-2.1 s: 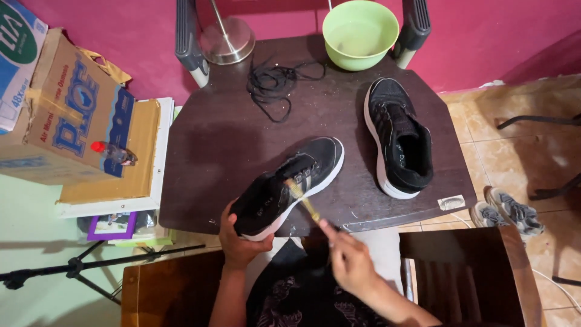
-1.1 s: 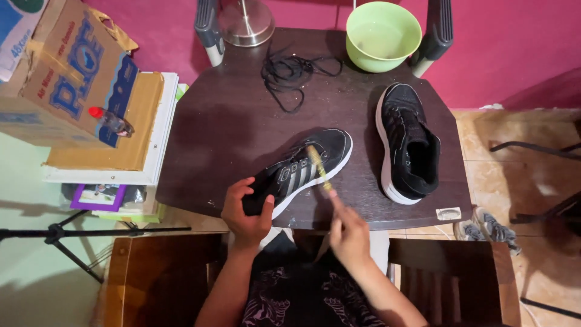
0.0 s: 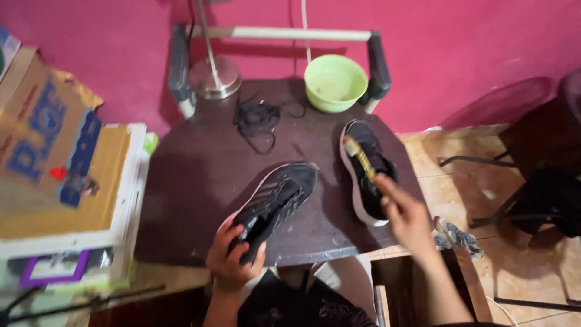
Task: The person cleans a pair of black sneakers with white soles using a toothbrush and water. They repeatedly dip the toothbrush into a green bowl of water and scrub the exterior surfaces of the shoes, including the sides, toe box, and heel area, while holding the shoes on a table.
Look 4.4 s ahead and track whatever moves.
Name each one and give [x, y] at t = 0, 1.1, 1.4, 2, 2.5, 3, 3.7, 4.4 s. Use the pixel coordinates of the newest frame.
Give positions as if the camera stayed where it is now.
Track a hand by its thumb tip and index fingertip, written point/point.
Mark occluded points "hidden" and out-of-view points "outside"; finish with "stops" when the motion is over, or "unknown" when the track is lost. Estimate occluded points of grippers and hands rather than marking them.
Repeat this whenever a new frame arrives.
yellow toothbrush: [364, 162] [351, 83] [350, 83] [349, 83] [363, 76] [367, 86] [366, 92] [353, 95]
left hand: [264, 245]/[244, 246] [250, 241]/[227, 237] [258, 238]/[228, 234] [254, 240]/[230, 238] [250, 246]/[229, 227] [253, 247]/[231, 230] [254, 245]/[229, 225] [258, 253]/[235, 231]
right hand: [385, 198]/[377, 179] [365, 85]/[357, 81] [367, 81]/[359, 77] [360, 79]/[353, 77] [382, 75]/[377, 73] [389, 98]/[384, 93] [385, 101]/[381, 99] [372, 107]/[365, 106]

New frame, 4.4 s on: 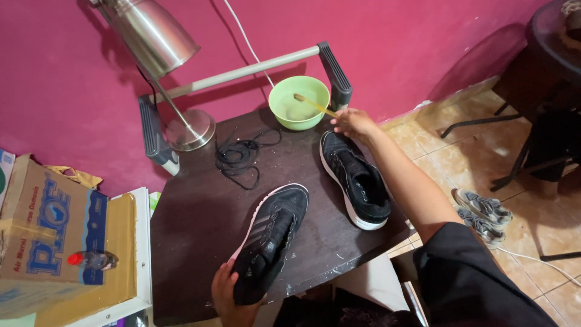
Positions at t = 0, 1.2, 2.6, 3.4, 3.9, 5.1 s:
yellow toothbrush: [320, 108] [325, 111] [315, 225] [321, 231] [304, 234] [314, 217]
left hand: [266, 288]/[236, 275] [260, 280]/[234, 275] [271, 285]/[239, 278] [270, 290]/[236, 279] [263, 286]/[242, 285] [263, 296]/[259, 290]
right hand: [342, 114]/[335, 115] [340, 114]/[335, 126] [339, 247]/[331, 235] [347, 252]/[337, 249] [335, 253]/[321, 240] [338, 238]/[327, 227]

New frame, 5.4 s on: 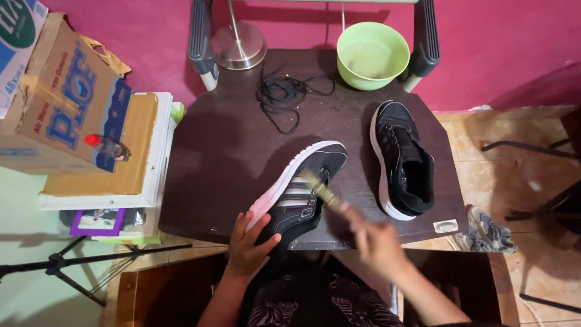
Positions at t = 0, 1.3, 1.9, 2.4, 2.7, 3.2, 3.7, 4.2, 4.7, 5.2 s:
black sneaker with white sole: [298, 193] [300, 198] [297, 193] [293, 188] [291, 189] [290, 187] [292, 188] [293, 188] [282, 184] [282, 186]
yellow toothbrush: [329, 196] [333, 223] [338, 210] [327, 208] [326, 204] [332, 175] [341, 184] [360, 166] [329, 189] [310, 233]
left hand: [270, 235]/[279, 236] [281, 233]/[284, 242] [266, 229]/[277, 237] [276, 236]/[267, 233] [276, 230]/[262, 230] [284, 236]/[264, 228] [264, 232]/[267, 229] [261, 231]/[266, 233] [263, 220]/[274, 227] [266, 227]/[259, 235]
right hand: [357, 227]/[351, 230] [358, 247]/[344, 224] [364, 238]/[357, 222] [358, 230]/[345, 214] [357, 223]/[341, 208] [358, 205]/[350, 188] [366, 214]/[360, 195] [386, 199]/[378, 180] [366, 215]/[352, 198] [357, 249]/[335, 236]

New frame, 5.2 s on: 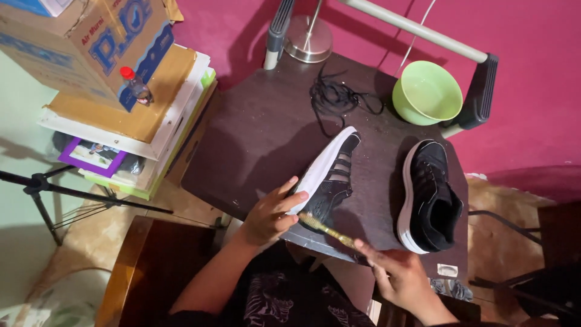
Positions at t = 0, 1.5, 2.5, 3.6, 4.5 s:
yellow toothbrush: [332, 233] [348, 229] [359, 233] [353, 229] [375, 191]
left hand: [297, 214]/[291, 219] [300, 205]/[305, 220] [301, 195]/[306, 188] [303, 204]/[315, 184] [302, 207]/[313, 189]
right hand: [374, 262]/[361, 243] [397, 252]/[377, 238] [415, 252]/[393, 241] [406, 252]/[387, 239] [422, 226]/[406, 206]

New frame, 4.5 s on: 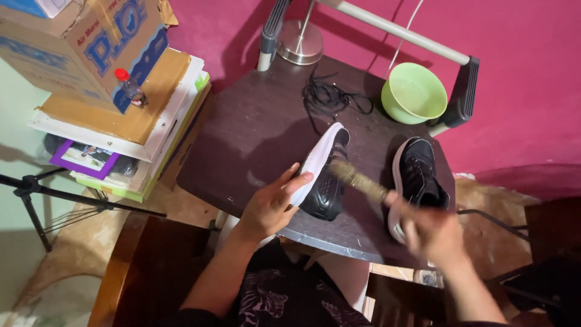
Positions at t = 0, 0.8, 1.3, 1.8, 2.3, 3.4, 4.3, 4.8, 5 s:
black sneaker with white sole: [323, 173] [321, 177] [307, 166] [302, 165] [295, 163] [295, 160] [299, 164] [309, 171] [304, 164]
yellow toothbrush: [365, 184] [338, 215] [342, 217] [328, 207] [311, 192] [318, 199] [333, 195] [334, 233] [335, 225]
left hand: [296, 201]/[306, 181] [284, 201]/[283, 194] [278, 191]/[283, 179] [277, 196]/[270, 179] [281, 199]/[259, 179] [288, 194]/[258, 174] [293, 200]/[270, 182] [267, 203]/[283, 193] [269, 199]/[275, 188]
right hand: [410, 217]/[395, 197] [380, 233]/[367, 221] [372, 244]/[364, 236] [354, 238]/[346, 239] [337, 227]/[329, 234] [348, 234]/[336, 220] [361, 234]/[353, 213] [346, 250]/[339, 238] [352, 239]/[339, 226]

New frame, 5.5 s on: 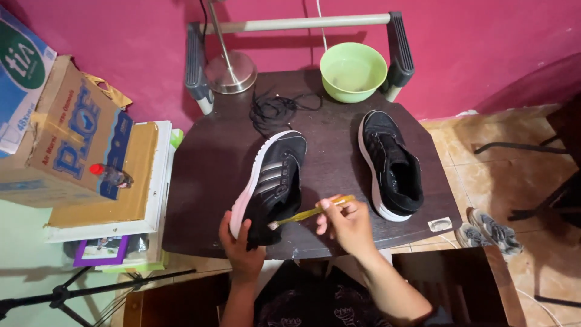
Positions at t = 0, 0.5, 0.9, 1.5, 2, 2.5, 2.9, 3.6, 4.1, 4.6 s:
yellow toothbrush: [311, 213] [308, 207] [314, 197] [325, 192] [309, 215] [335, 204] [327, 210] [334, 215] [333, 215] [352, 211]
left hand: [255, 231]/[249, 223] [258, 230]/[251, 223] [259, 228]/[256, 221] [260, 228]/[259, 221] [256, 231]/[253, 221] [262, 236]/[265, 222] [261, 238]/[263, 222] [254, 236]/[259, 225] [258, 231]/[253, 221] [255, 232]/[247, 219]
right hand: [323, 200]/[317, 209] [320, 198]/[313, 207] [330, 184]/[318, 195] [348, 176]/[338, 181] [323, 206]/[310, 216] [358, 192]/[349, 202] [346, 204]/[338, 210] [363, 220]/[351, 223] [365, 237]/[356, 237] [372, 235]/[364, 234]

